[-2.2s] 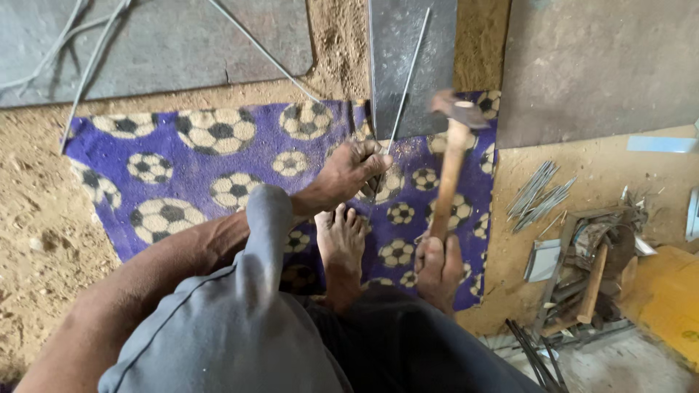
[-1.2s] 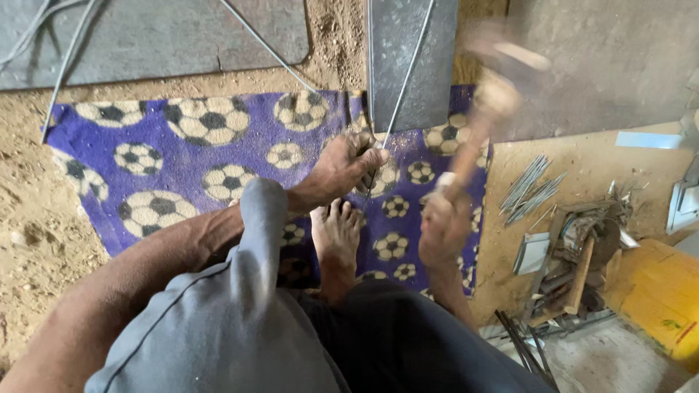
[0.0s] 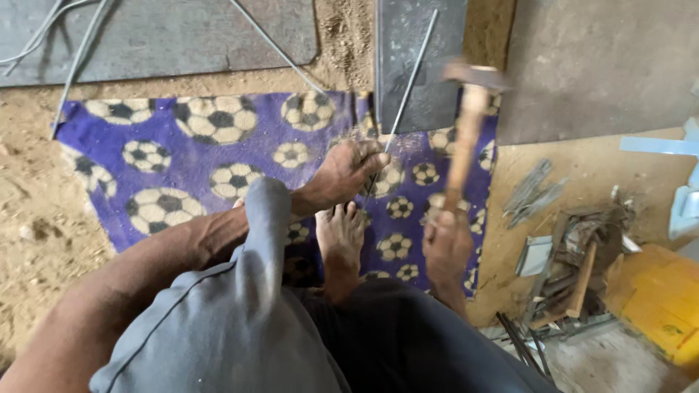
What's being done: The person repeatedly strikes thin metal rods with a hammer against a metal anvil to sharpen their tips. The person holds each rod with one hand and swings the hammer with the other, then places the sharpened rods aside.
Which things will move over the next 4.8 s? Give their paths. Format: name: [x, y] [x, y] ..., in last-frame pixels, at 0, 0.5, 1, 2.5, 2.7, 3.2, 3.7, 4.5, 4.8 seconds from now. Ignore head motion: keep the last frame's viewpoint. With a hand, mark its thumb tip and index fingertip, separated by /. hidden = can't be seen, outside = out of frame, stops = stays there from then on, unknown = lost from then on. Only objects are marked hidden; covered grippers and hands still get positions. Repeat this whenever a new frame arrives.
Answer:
wooden-handled hammer: [464, 142] [577, 218] outside [697, 118] outside [480, 151] [550, 142] stops
thin straight metal rod: [405, 100] [403, 93] [340, 34] [426, 39] [426, 39] [423, 53] [448, 57] [433, 158] [349, 99]
left hand: [387, 158]/[377, 172] [379, 150]/[378, 157] [283, 46]/[298, 37] outside outside outside [475, 17]/[456, 9] [435, 166]/[429, 161] [377, 122]/[395, 106]
right hand: [446, 217]/[433, 207] [471, 231]/[459, 229] outside [575, 206]/[554, 193] [688, 295]/[655, 252] [476, 181]/[464, 194] [460, 109]/[451, 98] [481, 166]/[483, 147] [462, 155]/[459, 137]

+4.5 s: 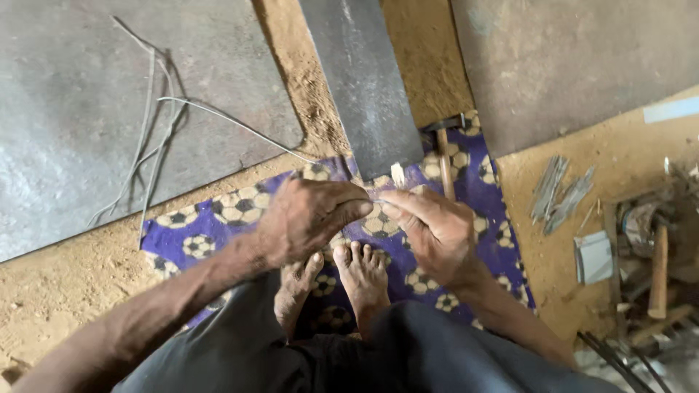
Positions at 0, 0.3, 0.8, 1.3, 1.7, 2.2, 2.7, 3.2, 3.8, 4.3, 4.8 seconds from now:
wooden-handled hammer: [446, 169] [446, 169] [446, 169] [446, 169] [446, 169] [446, 169] [383, 173] [369, 151] [422, 94] [297, 128] [329, 142]
thin straight metal rod: [375, 201] [306, 175] [356, 190] [372, 221] [412, 209] [451, 198] [482, 189] stops
thin bent metal rod: [240, 123] [240, 123] [240, 123] [240, 123] [240, 123] [240, 123] [220, 120] [229, 121] [279, 109] [305, 144] [300, 153]
left hand: [364, 208]/[368, 204] [321, 186]/[338, 170] [368, 171]/[374, 181] [371, 213]/[371, 200] [352, 234]/[352, 220] [303, 187]/[298, 195] [225, 104]/[216, 118] [237, 113]/[231, 115] [265, 121]/[275, 110] [313, 149]/[318, 140] [313, 152]/[317, 146]
right hand: [389, 200]/[384, 186] [381, 194]/[372, 182] [400, 167]/[390, 159] [390, 188]/[384, 179] [528, 175]/[522, 172] [502, 180]/[508, 179] [425, 212]/[439, 199] [434, 191]/[434, 187] [447, 83]/[439, 86] [410, 194]/[410, 202] [436, 205]/[428, 204]

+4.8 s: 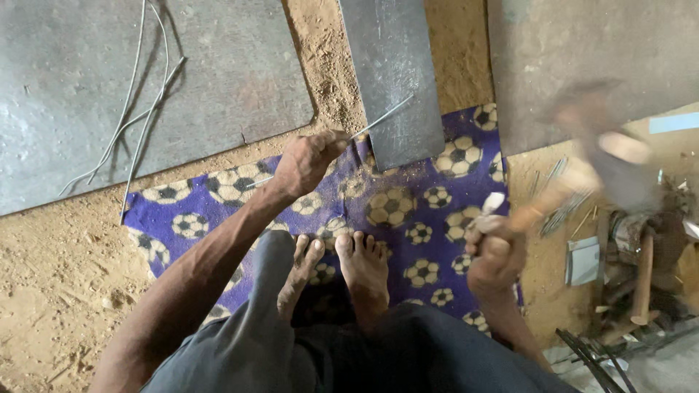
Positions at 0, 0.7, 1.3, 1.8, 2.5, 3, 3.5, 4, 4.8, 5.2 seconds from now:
wooden-handled hammer: [562, 188] [493, 179] [441, 174] [436, 161] [460, 172] [457, 166] [444, 181] [444, 182] [444, 179] [461, 188]
thin bent metal rod: [333, 145] [348, 139] [357, 137] [344, 147] [374, 131] [372, 134] [390, 135] [392, 131] [406, 126] [409, 131]
left hand: [344, 143]/[347, 136] [354, 142]/[356, 137] [361, 135]/[363, 145] [321, 161]/[326, 157] [354, 145]/[355, 138] [357, 147]/[363, 158] [365, 191]/[366, 202] [398, 190]/[397, 199] [407, 183]/[402, 202] [410, 181]/[407, 199]
right hand: [495, 224]/[478, 220] [469, 228]/[469, 223] [452, 224]/[454, 226] [448, 214]/[455, 219] [468, 226]/[460, 224] [461, 225]/[460, 230] [451, 232]/[450, 235] [436, 245]/[434, 245] [442, 244]/[437, 244] [466, 251]/[455, 251]

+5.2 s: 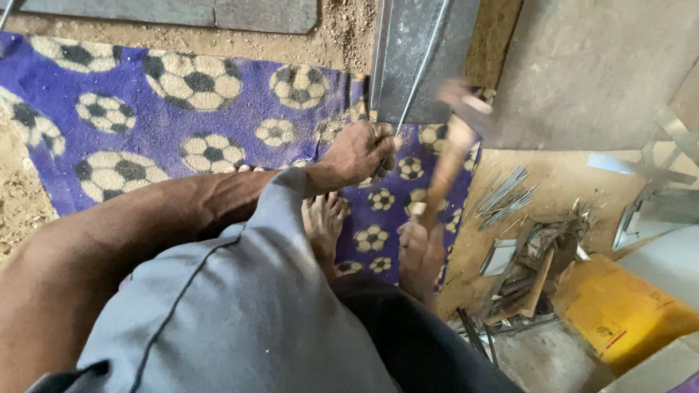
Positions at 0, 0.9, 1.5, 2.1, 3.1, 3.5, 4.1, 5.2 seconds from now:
wooden-handled hammer: [448, 164] [485, 139] [503, 157] [508, 177] [558, 164] [561, 149] [530, 76] [481, 50]
thin bent metal rod: [417, 85] [414, 85] [408, 80] [412, 86] [406, 87] [407, 86] [405, 82] [394, 83]
left hand: [399, 141]/[388, 159] [390, 147]/[382, 167] [387, 146]/[382, 165] [397, 145]/[387, 161] [388, 144]/[384, 159] [385, 142]/[382, 154] [385, 144]/[379, 161] [367, 139]/[369, 156]
right hand: [429, 227]/[417, 224] [444, 212]/[433, 209] [443, 221]/[433, 216] [443, 226]/[432, 217] [465, 208]/[456, 196] [464, 191]/[457, 183] [478, 158]/[466, 158] [471, 141]/[456, 141]

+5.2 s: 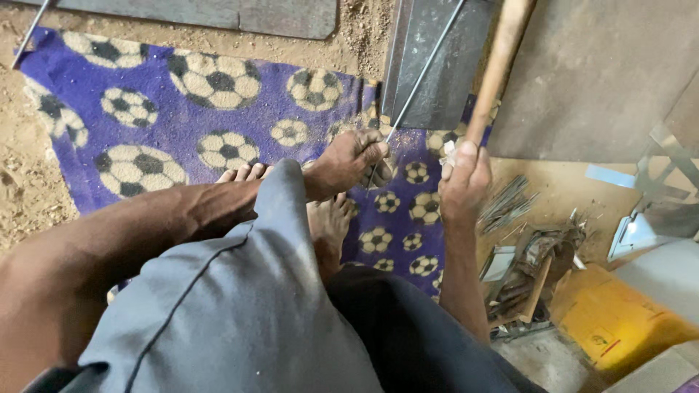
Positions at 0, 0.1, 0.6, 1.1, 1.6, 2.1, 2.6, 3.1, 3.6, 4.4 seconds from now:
wooden-handled hammer: [497, 66] [538, 85] [472, 93] [521, 144] [445, 124] [433, 137] [498, 179] [441, 171] [430, 161] [425, 159]
thin bent metal rod: [413, 93] [416, 85] [415, 93] [412, 101] [405, 109] [396, 112] [407, 99] [407, 100] hidden hidden
left hand: [384, 145]/[384, 161] [382, 145]/[382, 160] [383, 145]/[380, 161] [390, 147]/[381, 160] [389, 147]/[380, 161] [370, 161]/[363, 173] [389, 136]/[383, 152] [390, 136]/[386, 151] [276, 129]/[291, 112] [336, 108]/[331, 103]
right hand: [484, 151]/[468, 150] [493, 161]/[473, 157] [448, 166]/[441, 170] [464, 191]/[452, 192] [440, 193]/[427, 192] [425, 198]/[422, 199] [454, 228]/[441, 217] [423, 228]/[418, 227] [417, 220]/[412, 223] [410, 216]/[404, 220]

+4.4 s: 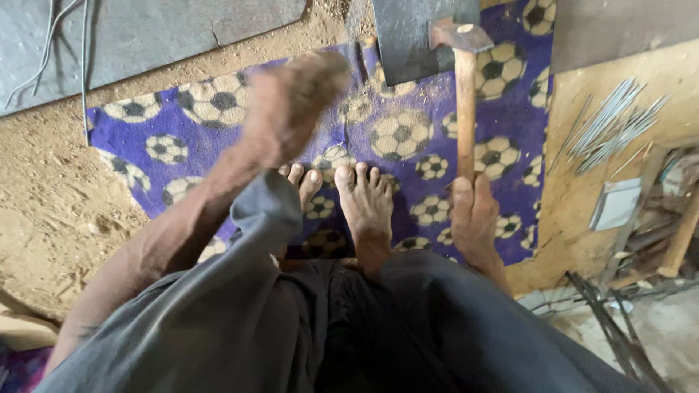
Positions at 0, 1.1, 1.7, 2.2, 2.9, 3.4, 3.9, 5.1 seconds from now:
wooden-handled hammer: [465, 109] [641, 124] [493, 43] [583, 102] [584, 114] [480, 58] [570, 38] [490, 28]
left hand: [337, 92]/[335, 88] [408, 112]/[405, 131] [403, 112]/[402, 127] [409, 105]/[406, 121] [411, 103]/[409, 120] [410, 106]/[409, 120] [408, 107]/[406, 121] [399, 142]/[389, 163]
right hand: [462, 180]/[458, 185] [514, 179]/[513, 161] [487, 138]/[482, 136] [497, 184]/[488, 176] [492, 188]/[488, 176] [477, 157]/[490, 144] [510, 135]/[501, 133] [483, 123]/[480, 134]

